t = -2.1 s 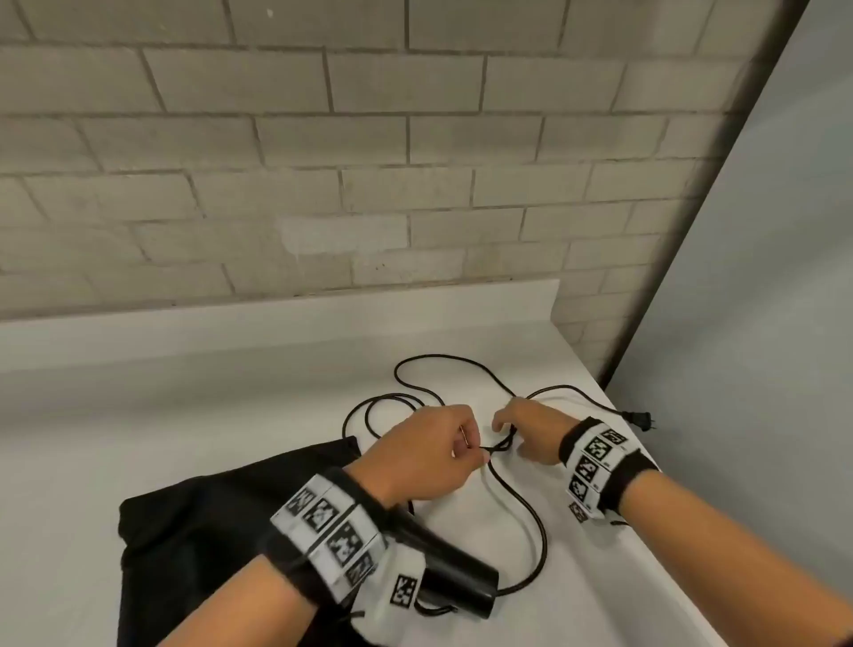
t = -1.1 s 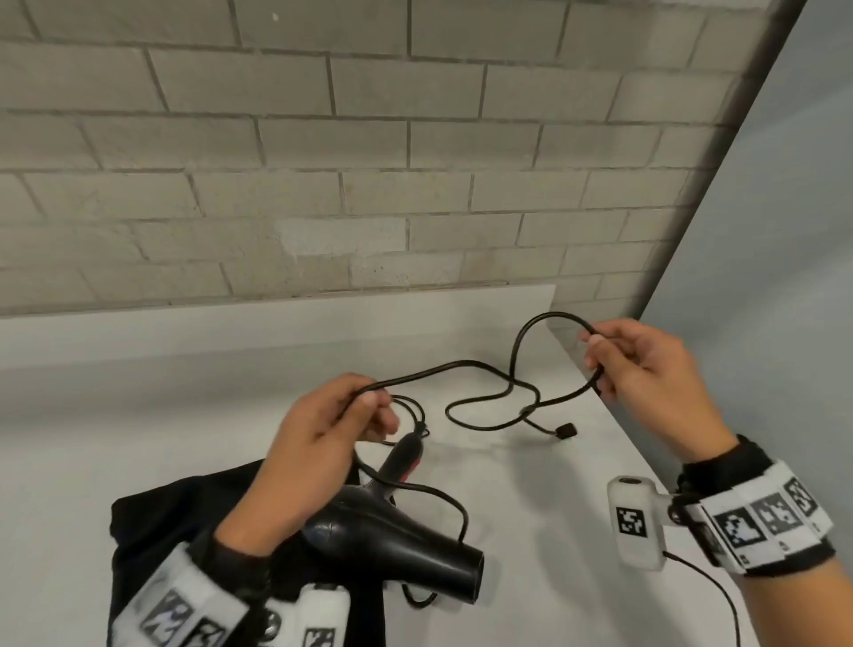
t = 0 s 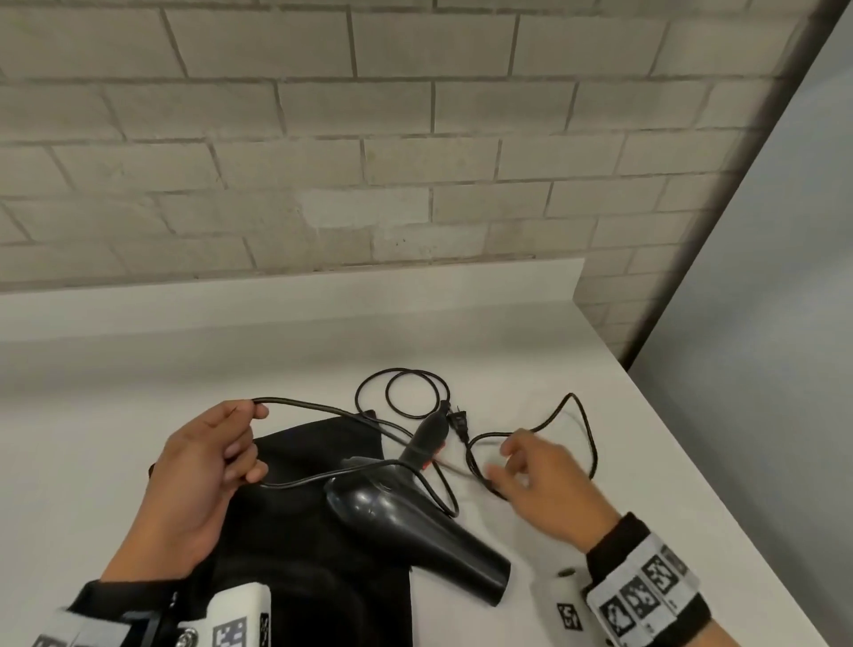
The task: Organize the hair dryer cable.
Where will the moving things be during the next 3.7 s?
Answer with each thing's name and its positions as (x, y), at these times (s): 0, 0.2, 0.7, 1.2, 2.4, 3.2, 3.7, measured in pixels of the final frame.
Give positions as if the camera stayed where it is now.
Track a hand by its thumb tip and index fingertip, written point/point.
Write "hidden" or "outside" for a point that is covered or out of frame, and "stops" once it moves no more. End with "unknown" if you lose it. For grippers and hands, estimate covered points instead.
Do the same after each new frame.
black hair dryer: (409, 520) (409, 520) (409, 520) (409, 520) (416, 517) (401, 521) (374, 511)
black power cord with plug: (446, 464) (436, 480) (435, 434) (464, 465) (520, 473) (553, 498) (559, 499)
left hand: (245, 407)/(269, 413) (239, 397)/(259, 397) (234, 391)/(252, 389) (254, 391)/(271, 385) (383, 593)/(443, 439) (430, 503)/(402, 472) (386, 535)/(375, 498)
right hand: (483, 468)/(498, 456) (472, 491)/(493, 502) (509, 494)/(496, 505) (719, 416)/(660, 443) (472, 613)/(437, 543) (606, 484)/(619, 459) (369, 530)/(376, 456)

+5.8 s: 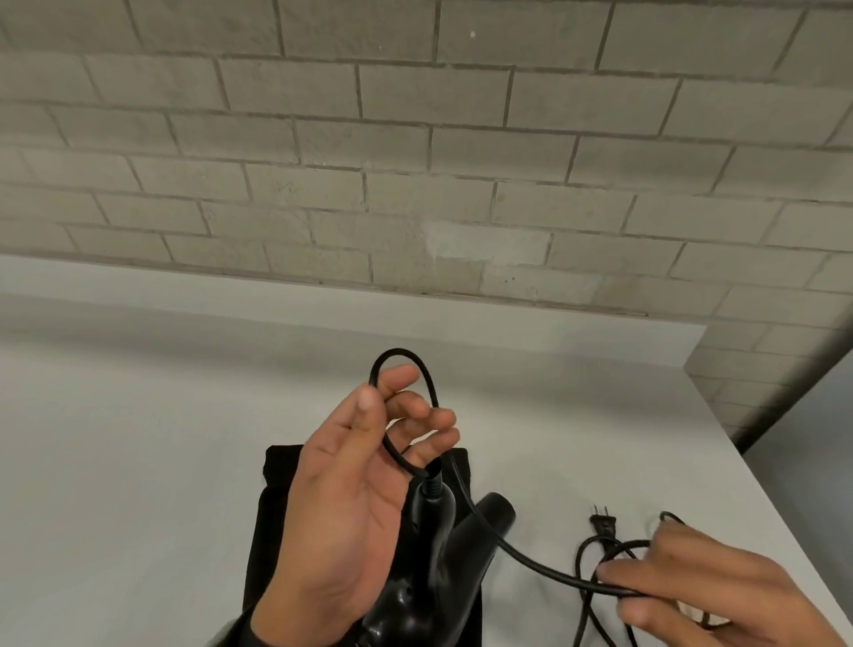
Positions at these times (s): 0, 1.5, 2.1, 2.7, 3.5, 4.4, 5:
black power cord with plug: (493, 536) (514, 423) (525, 431) (530, 431) (490, 415) (484, 430) (547, 465)
left hand: (369, 401)/(414, 382) (478, 431)/(523, 455) (503, 463)/(525, 486) (508, 469)/(527, 501) (463, 457)/(479, 461) (484, 450)/(505, 462) (541, 493)/(570, 519)

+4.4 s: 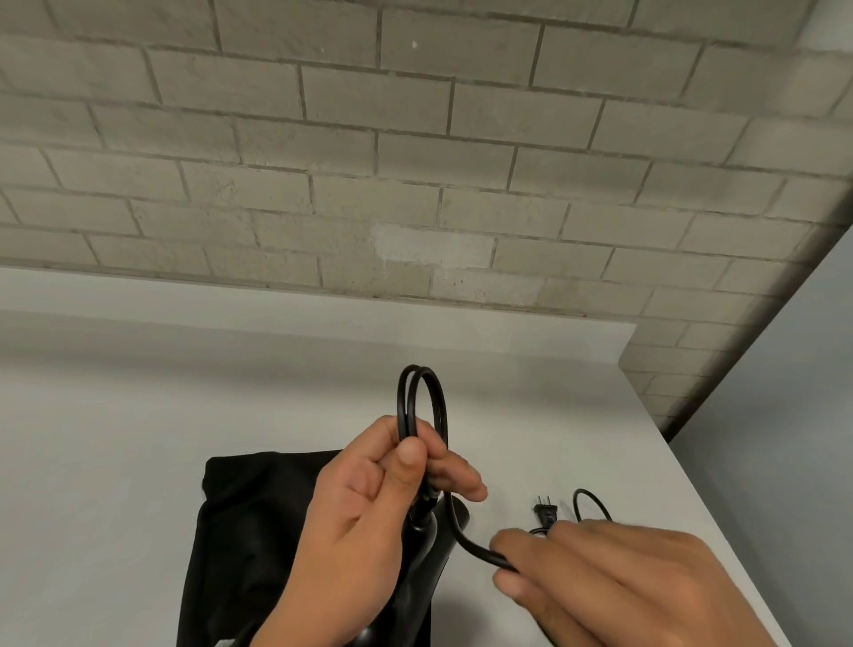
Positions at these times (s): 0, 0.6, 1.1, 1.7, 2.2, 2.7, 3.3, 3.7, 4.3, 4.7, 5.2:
black power cord with plug: (424, 427) (482, 458) (490, 471) (492, 493) (452, 458) (406, 421) (440, 437) (447, 439) (463, 451) (487, 476) (498, 494)
left hand: (415, 444)/(439, 455) (467, 480)/(497, 504) (476, 491)/(498, 514) (488, 535)/(523, 527) (442, 480)/(461, 484) (380, 458)/(397, 437) (447, 457)/(459, 450) (438, 463)/(459, 461) (463, 474)/(479, 473) (486, 493)/(504, 496) (502, 521)/(527, 515)
right hand: (507, 561)/(503, 562) (501, 467)/(495, 452) (518, 438)/(486, 412) (515, 464)/(484, 459) (493, 513)/(488, 463) (580, 528)/(564, 524) (541, 528)/(540, 531) (560, 507)/(545, 516) (512, 519)/(517, 497) (500, 525)/(525, 475) (515, 458)/(490, 447)

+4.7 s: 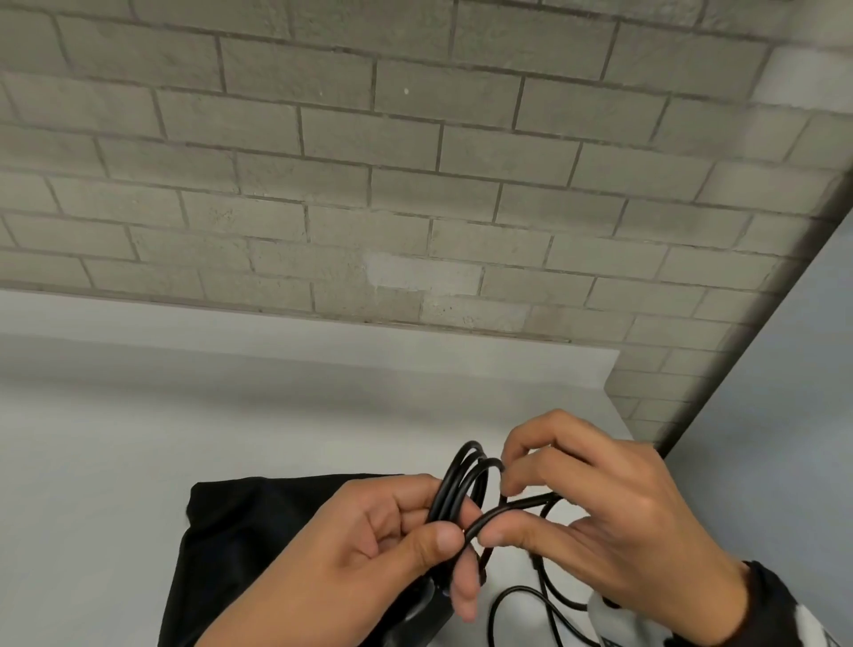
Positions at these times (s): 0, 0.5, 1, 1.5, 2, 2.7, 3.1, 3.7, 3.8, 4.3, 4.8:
black power cord with plug: (467, 496) (478, 515) (487, 536) (505, 569) (503, 530) (479, 528) (479, 520) (510, 554) (503, 551) (484, 509) (480, 507)
left hand: (466, 513)/(483, 517) (479, 540)/(505, 534) (483, 576)/(503, 579) (478, 565)/(507, 579) (486, 529)/(495, 539) (450, 561)/(468, 554) (461, 540)/(466, 533) (504, 578)/(495, 555) (496, 563)/(486, 559) (467, 511)/(472, 512) (461, 491)/(467, 490)
right hand: (477, 543)/(503, 495) (494, 480)/(471, 470) (493, 517)/(463, 487) (502, 551)/(492, 529) (516, 514)/(506, 507) (507, 507)/(492, 508) (504, 508)/(487, 502) (509, 464)/(507, 461) (487, 473)/(485, 476) (480, 520)/(467, 502) (475, 525)/(463, 499)

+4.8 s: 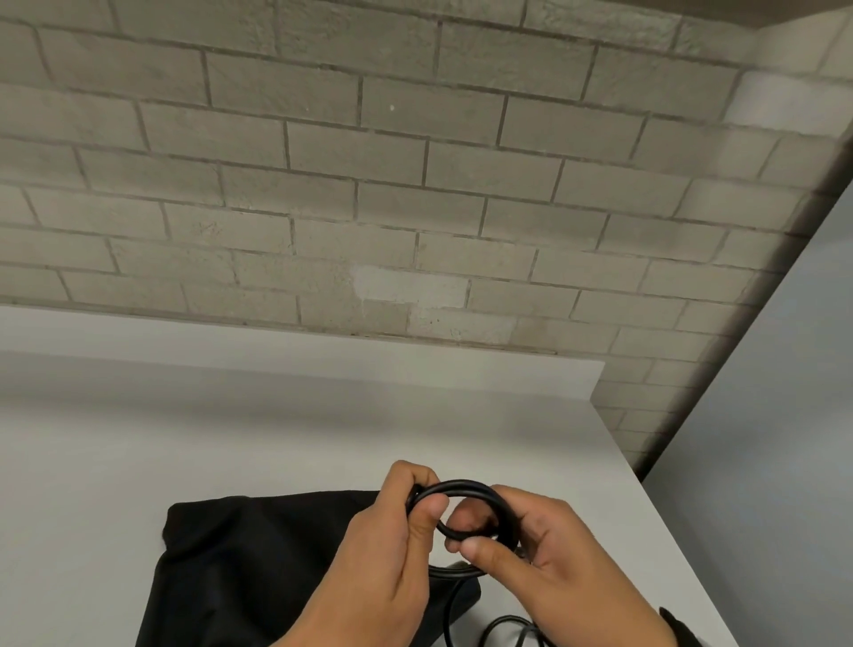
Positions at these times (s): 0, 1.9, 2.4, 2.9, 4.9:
black power cord with plug: (464, 527) (427, 463) (431, 463) (442, 457) (418, 461)
left hand: (444, 512)/(450, 509) (405, 437)/(408, 429) (415, 436)/(416, 433) (425, 435)/(419, 428) (405, 441)/(410, 441)
right hand: (459, 546)/(447, 519) (479, 644)/(444, 630) unknown

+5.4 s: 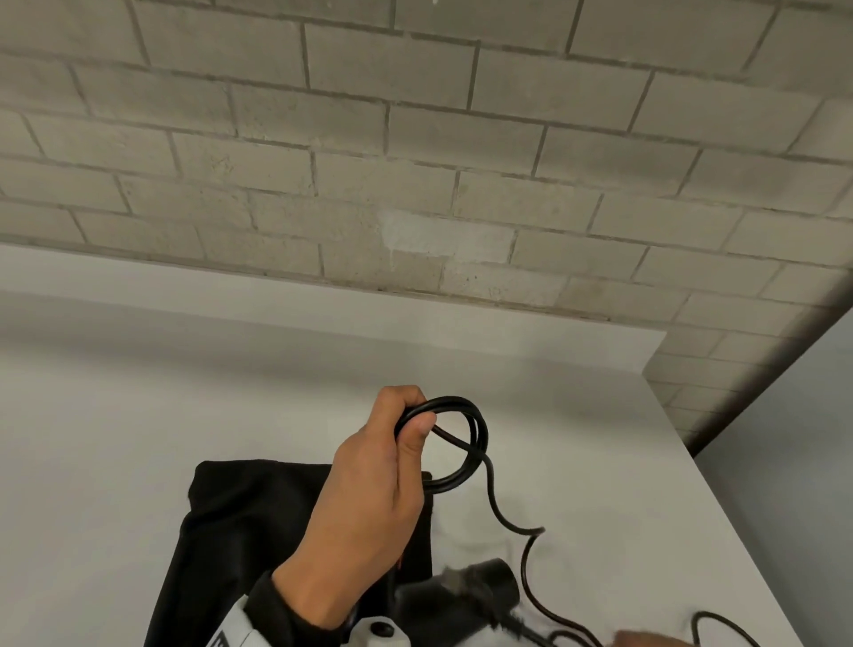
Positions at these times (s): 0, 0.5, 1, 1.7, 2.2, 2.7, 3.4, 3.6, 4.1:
black power cord with plug: (448, 444) (462, 454) (462, 455) (476, 470) (478, 490) (473, 489) (470, 481) (466, 475) (463, 461)
left hand: (429, 422)/(435, 414) (446, 431)/(449, 427) (450, 426)/(448, 431) (475, 447)/(478, 438) (464, 449)/(474, 436) (439, 440)/(450, 423) (421, 415)/(437, 449) (429, 416)/(436, 458) (487, 465)/(468, 461)
right hand: outside/(583, 625) (545, 603)/(547, 550) (502, 512)/(495, 492) (450, 407)/(445, 418) (463, 410)/(457, 427) (468, 497)/(465, 457) (464, 488)/(495, 474) (466, 484)/(469, 463) (467, 483)/(466, 501)

